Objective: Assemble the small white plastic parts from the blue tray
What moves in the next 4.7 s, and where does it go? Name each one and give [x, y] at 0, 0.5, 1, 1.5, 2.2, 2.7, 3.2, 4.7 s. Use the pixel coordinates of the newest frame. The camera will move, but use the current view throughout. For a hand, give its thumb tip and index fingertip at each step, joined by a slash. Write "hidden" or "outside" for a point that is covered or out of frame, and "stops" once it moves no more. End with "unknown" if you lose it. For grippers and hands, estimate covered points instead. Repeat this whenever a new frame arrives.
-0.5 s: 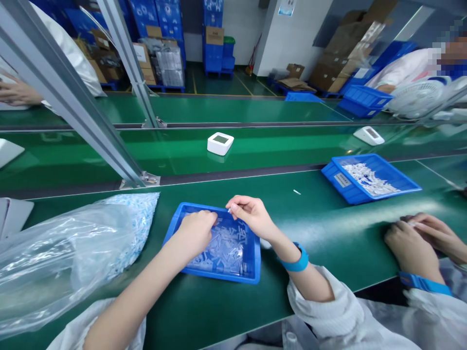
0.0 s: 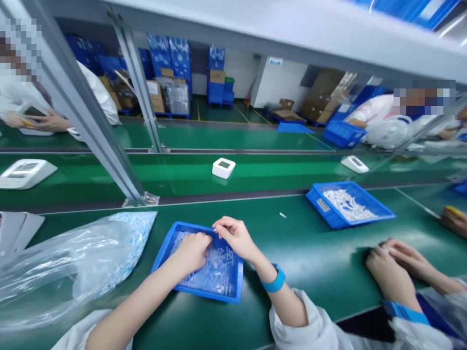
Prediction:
small white plastic tube assembly: [215, 229] [214, 238] [212, 233] [215, 233] [222, 236] [223, 239] [223, 241] [221, 244]
left hand: [203, 251]/[210, 250] [212, 253]/[213, 249] [206, 249]/[205, 243] [219, 233]/[221, 235] [217, 223]/[221, 229] [222, 234]/[221, 255] [222, 237]/[222, 260] [219, 243]/[219, 265]
right hand: [215, 226]/[212, 230] [215, 236]/[210, 235] [211, 232]/[207, 231] [214, 233]/[214, 234] [224, 232]/[222, 240] [226, 239]/[221, 237] [227, 233]/[231, 231] [223, 242]/[229, 251]

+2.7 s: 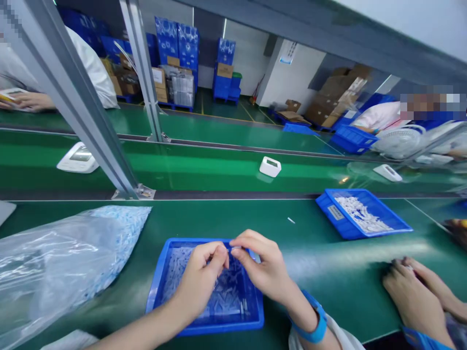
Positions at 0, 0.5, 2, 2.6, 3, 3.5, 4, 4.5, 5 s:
small white plastic tube assembly: [230, 250] [230, 248] [227, 250] [232, 252] [231, 257] [231, 255] [236, 255] [233, 260] [232, 257]
left hand: [229, 243]/[227, 270] [229, 247]/[226, 275] [224, 254]/[222, 282] [225, 252]/[229, 273] [221, 260]/[220, 287] [220, 258]/[219, 286] [224, 261]/[227, 286] [222, 264]/[226, 286] [221, 261]/[222, 283]
right hand: [234, 250]/[228, 248] [235, 243]/[240, 240] [229, 254]/[236, 265] [237, 247]/[234, 270] [233, 260]/[231, 278] [230, 258]/[229, 277] [237, 265]/[231, 266] [233, 272]/[231, 287] [230, 264]/[231, 282]

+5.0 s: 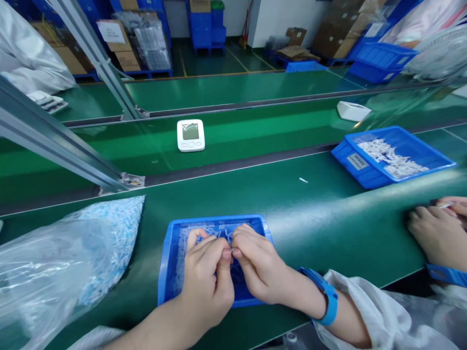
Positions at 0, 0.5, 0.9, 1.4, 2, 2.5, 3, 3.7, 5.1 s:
small white plastic tube assembly: [232, 252] [233, 259] [234, 261] [237, 250] [313, 194] [320, 236] [320, 236] [320, 236] hidden
left hand: [224, 248]/[228, 272] [221, 265]/[234, 278] [222, 257]/[233, 273] [225, 246]/[234, 264] [224, 231]/[228, 227] [224, 254]/[228, 254] [226, 264]/[227, 271] [224, 233]/[231, 230] [233, 229]/[231, 255]
right hand: [236, 249]/[239, 269] [238, 260]/[225, 261] [240, 263]/[234, 278] [242, 245]/[241, 261] [245, 242]/[243, 253] [245, 259]/[250, 264] [241, 259]/[248, 264] [245, 254]/[247, 262] [238, 237]/[230, 243]

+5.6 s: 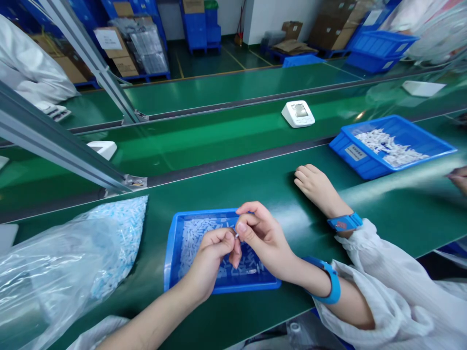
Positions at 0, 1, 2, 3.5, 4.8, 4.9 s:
left hand: [239, 236]/[239, 253] [237, 242]/[234, 257] [232, 226]/[231, 253] [229, 234]/[234, 256] [231, 239]/[237, 257] [231, 239]/[237, 258]
right hand: [238, 224]/[238, 220] [243, 238]/[236, 251] [233, 230]/[237, 251] [234, 225]/[240, 247] [237, 236]/[245, 252] [236, 237]/[244, 252]

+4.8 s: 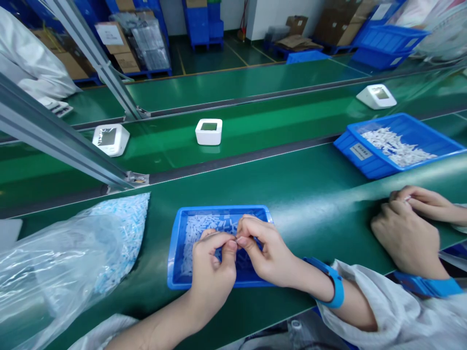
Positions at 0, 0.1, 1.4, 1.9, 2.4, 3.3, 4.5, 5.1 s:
small white plastic tube assembly: [236, 239] [235, 239] [286, 172] [305, 176] [328, 175] stops
left hand: [233, 237]/[240, 255] [234, 237]/[240, 256] [238, 228]/[233, 223] [235, 230]/[232, 227] [236, 234]/[235, 231] [228, 239]/[233, 242] [228, 241]/[232, 243] [236, 221]/[234, 223]
right hand: [240, 235]/[248, 250] [239, 235]/[248, 250] [301, 166]/[293, 171] [315, 174]/[310, 169] [264, 261]/[267, 275] [258, 258]/[260, 267] [252, 246]/[253, 254] [230, 219]/[231, 224]

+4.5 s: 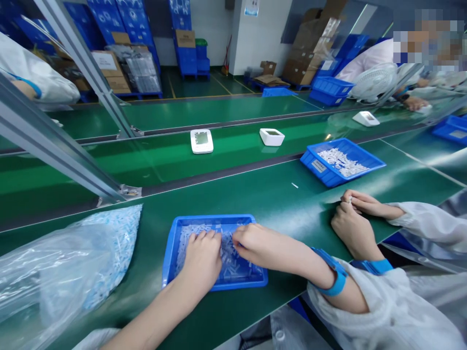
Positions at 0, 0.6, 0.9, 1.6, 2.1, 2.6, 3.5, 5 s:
small white plastic tube assembly: hidden [216, 221] [220, 219] [227, 215] [224, 222] [222, 227] stops
left hand: [217, 243]/[221, 246] [223, 221]/[221, 223] [226, 220]/[225, 227] [224, 219]/[223, 232] [224, 221]/[224, 238] [221, 227]/[224, 244] [219, 226]/[224, 242] [215, 227]/[224, 239]
right hand: [238, 245]/[238, 252] [218, 219]/[219, 224] [220, 216]/[220, 222] [225, 210]/[226, 216] [223, 215]/[229, 217] [228, 226]/[228, 237] [224, 218]/[231, 234] [228, 226]/[227, 238]

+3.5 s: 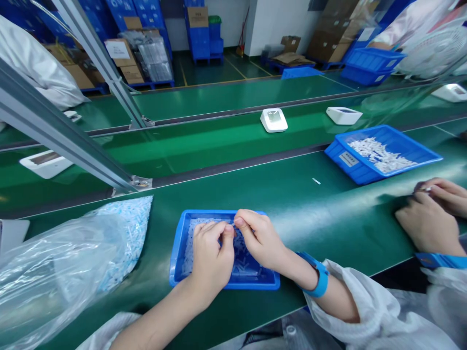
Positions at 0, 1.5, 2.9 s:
right hand: [235, 217]/[242, 235] [239, 226]/[237, 240] [237, 227]/[239, 239]

